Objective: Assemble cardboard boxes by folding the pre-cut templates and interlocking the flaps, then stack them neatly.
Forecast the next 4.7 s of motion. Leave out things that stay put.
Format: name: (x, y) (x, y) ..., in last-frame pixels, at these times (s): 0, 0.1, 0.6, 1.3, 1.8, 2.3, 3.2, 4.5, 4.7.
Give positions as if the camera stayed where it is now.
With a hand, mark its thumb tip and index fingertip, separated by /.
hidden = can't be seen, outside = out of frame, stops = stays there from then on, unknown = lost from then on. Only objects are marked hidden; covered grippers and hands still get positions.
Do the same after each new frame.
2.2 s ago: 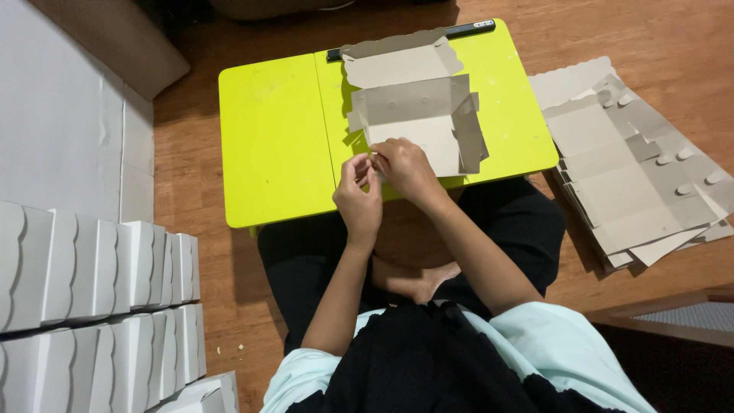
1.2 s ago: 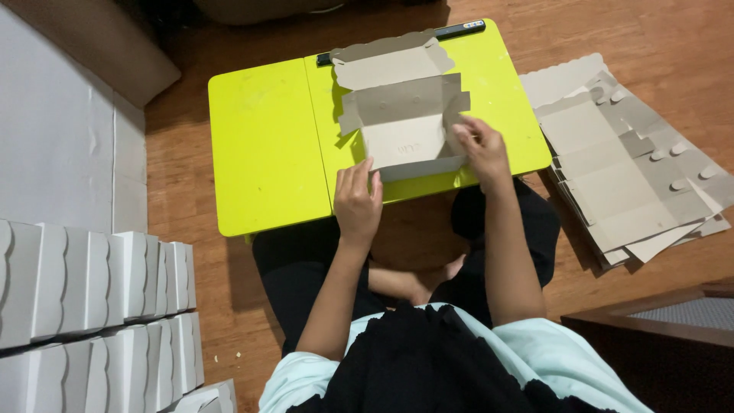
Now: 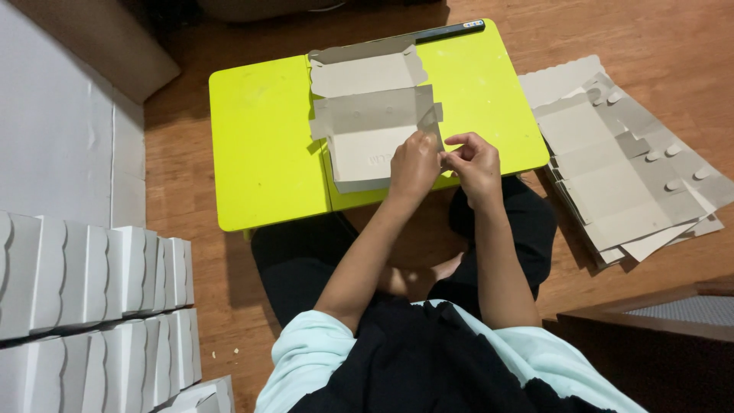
white cardboard box with scalloped lid: (376, 118) (376, 119) (371, 117) (366, 118) (364, 117) (360, 117) (358, 116) stops
left hand: (439, 153)/(432, 154) (434, 154)/(431, 159) (436, 156)/(435, 157) (434, 156)/(423, 147) (428, 152)/(415, 142) (426, 156)/(420, 148) (422, 152)/(418, 139) (411, 150)/(414, 141) (413, 152)/(416, 146)
right hand: (438, 155)/(445, 142) (439, 156)/(446, 142) (431, 160)/(440, 139) (429, 158)/(439, 138) (429, 157)/(437, 140) (423, 158)/(434, 136) (423, 150)/(427, 144) stops

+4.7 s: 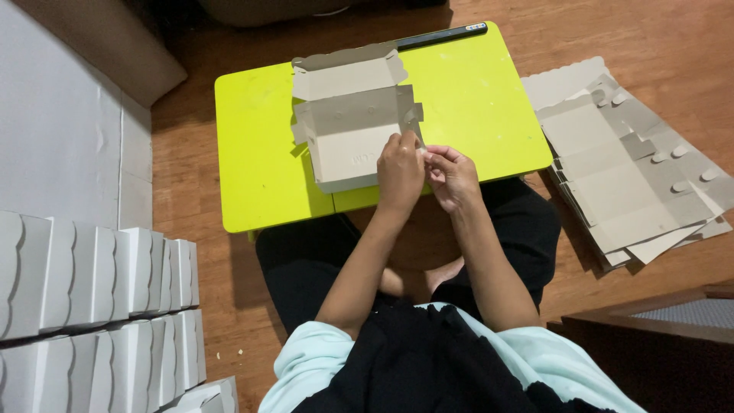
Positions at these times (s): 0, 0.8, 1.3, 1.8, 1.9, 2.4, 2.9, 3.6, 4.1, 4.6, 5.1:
left hand: (415, 154)/(417, 148) (414, 160)/(419, 153) (420, 153)/(422, 132) (376, 110)/(380, 92) (384, 86)/(394, 70) (419, 75)/(405, 83) (386, 83)/(395, 82) (397, 99)/(400, 98) (403, 120)/(402, 113) (401, 121)/(403, 116) (402, 126)/(404, 125)
right hand: (421, 155)/(426, 148) (418, 155)/(419, 147) (420, 157)/(414, 149) (432, 100)/(426, 102) (425, 104)/(426, 96) (415, 116)/(411, 101) (417, 123)/(414, 105) (419, 115)/(415, 116) (422, 128)/(416, 125) (428, 124)/(430, 105) (421, 123)/(425, 105)

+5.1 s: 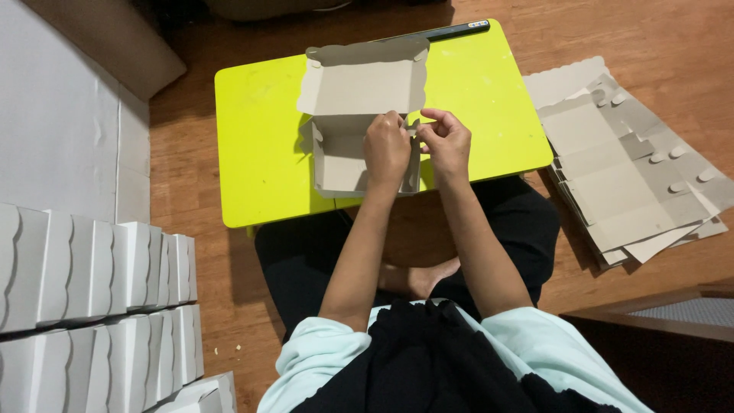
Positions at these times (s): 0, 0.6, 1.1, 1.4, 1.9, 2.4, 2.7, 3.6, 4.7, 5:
white cardboard box with scalloped lid: (364, 123) (361, 119) (360, 116) (363, 120) (363, 128) (387, 112) (388, 108) (399, 119) (396, 116) (395, 113)
left hand: (398, 131)/(400, 131) (393, 133)/(397, 129) (404, 132)/(404, 130) (408, 133)/(406, 124) (414, 136)/(421, 120) (296, 141)/(302, 128) (326, 127)/(316, 115) (348, 135)/(345, 127) (339, 133)/(336, 119) (352, 132)/(347, 123)
right hand: (418, 129)/(422, 111) (415, 128)/(421, 113) (412, 123)/(418, 114) (411, 127)/(415, 119) (411, 130)/(414, 119) (444, 114)/(440, 103) (443, 110)/(439, 99) (368, 154)/(356, 144) (361, 170)/(357, 175) (354, 171)/(351, 169)

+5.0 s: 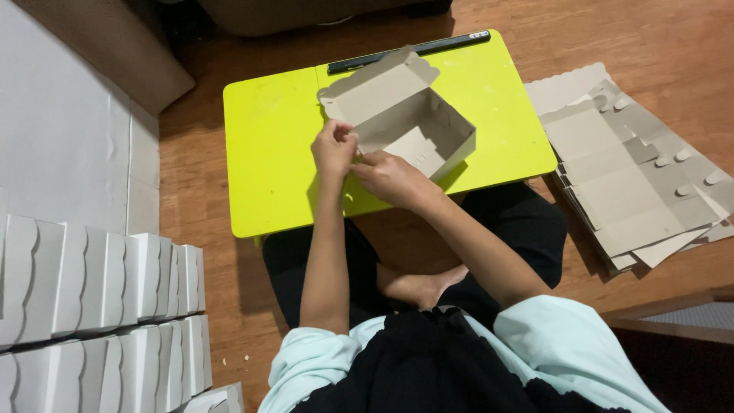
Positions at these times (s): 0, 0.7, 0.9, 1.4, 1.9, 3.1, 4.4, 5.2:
left hand: (358, 140)/(353, 131) (364, 157)/(360, 144) (363, 152)/(357, 143) (359, 150)/(352, 141) (357, 148)/(352, 137) (363, 139)/(355, 133) (361, 140)/(353, 134) (355, 141)/(349, 135)
right hand: (361, 177)/(357, 175) (371, 138)/(372, 148) (370, 136)/(372, 144) (377, 147)/(371, 145) (368, 143)/(379, 155) (369, 149)/(374, 154) (368, 137)/(367, 142) (362, 145)/(359, 148)

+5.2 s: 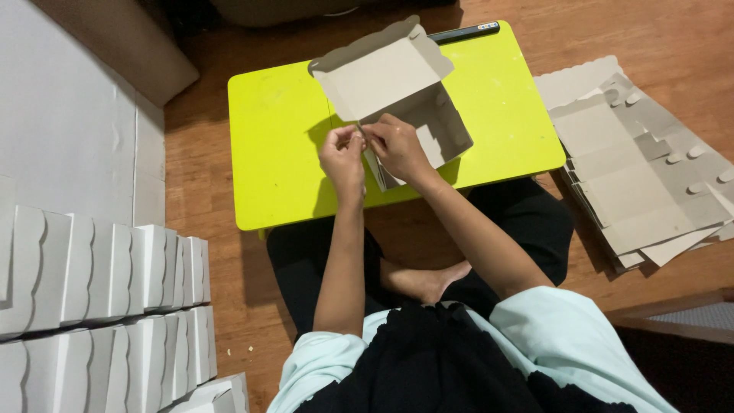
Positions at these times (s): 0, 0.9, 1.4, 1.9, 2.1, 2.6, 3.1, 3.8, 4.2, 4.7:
white cardboard box with scalloped lid: (397, 104) (400, 113) (404, 119) (411, 125) (410, 128) (408, 136) (388, 125) (388, 116) (386, 119) (385, 112)
left hand: (361, 135)/(355, 128) (324, 94)/(334, 95) (340, 88)/(340, 74) (344, 100)/(338, 77) (345, 101)/(324, 78) (443, 97)/(432, 99) (450, 121)/(434, 119) (434, 126)/(432, 109) (441, 119)/(440, 112) (439, 120)/(434, 108)
right hand: (368, 138)/(365, 141) (469, 71)/(454, 71) (457, 71)/(450, 61) (468, 77)/(463, 45) (470, 81)/(465, 42) (460, 113)/(453, 82) (456, 127)/(449, 115) (460, 120)/(457, 105) (450, 121)/(449, 112) (445, 122)/(445, 110)

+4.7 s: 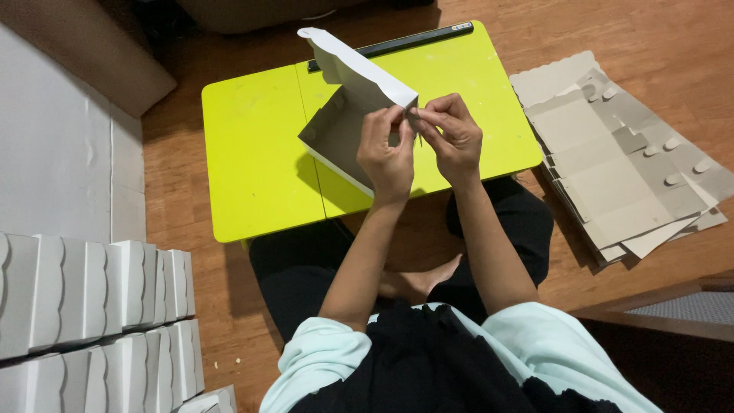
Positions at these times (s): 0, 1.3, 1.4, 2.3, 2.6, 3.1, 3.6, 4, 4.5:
white cardboard box with scalloped lid: (356, 112) (354, 125) (353, 124) (365, 127) (372, 134) (382, 132) (383, 117) (379, 123) (387, 121)
left hand: (410, 118)/(403, 107) (411, 123)/(405, 111) (412, 125)/(408, 109) (438, 148)/(425, 102) (413, 153)/(421, 109) (326, 129)/(301, 91) (315, 93)/(315, 87) (321, 103)/(316, 91) (320, 103)/(322, 102)
right hand: (414, 120)/(413, 108) (413, 118)/(413, 112) (415, 119)/(413, 111) (421, 107)/(429, 100) (431, 102)/(440, 86) (442, 85)/(456, 66) (452, 57)/(465, 33) (350, 91)/(341, 72) (313, 98)/(319, 95)

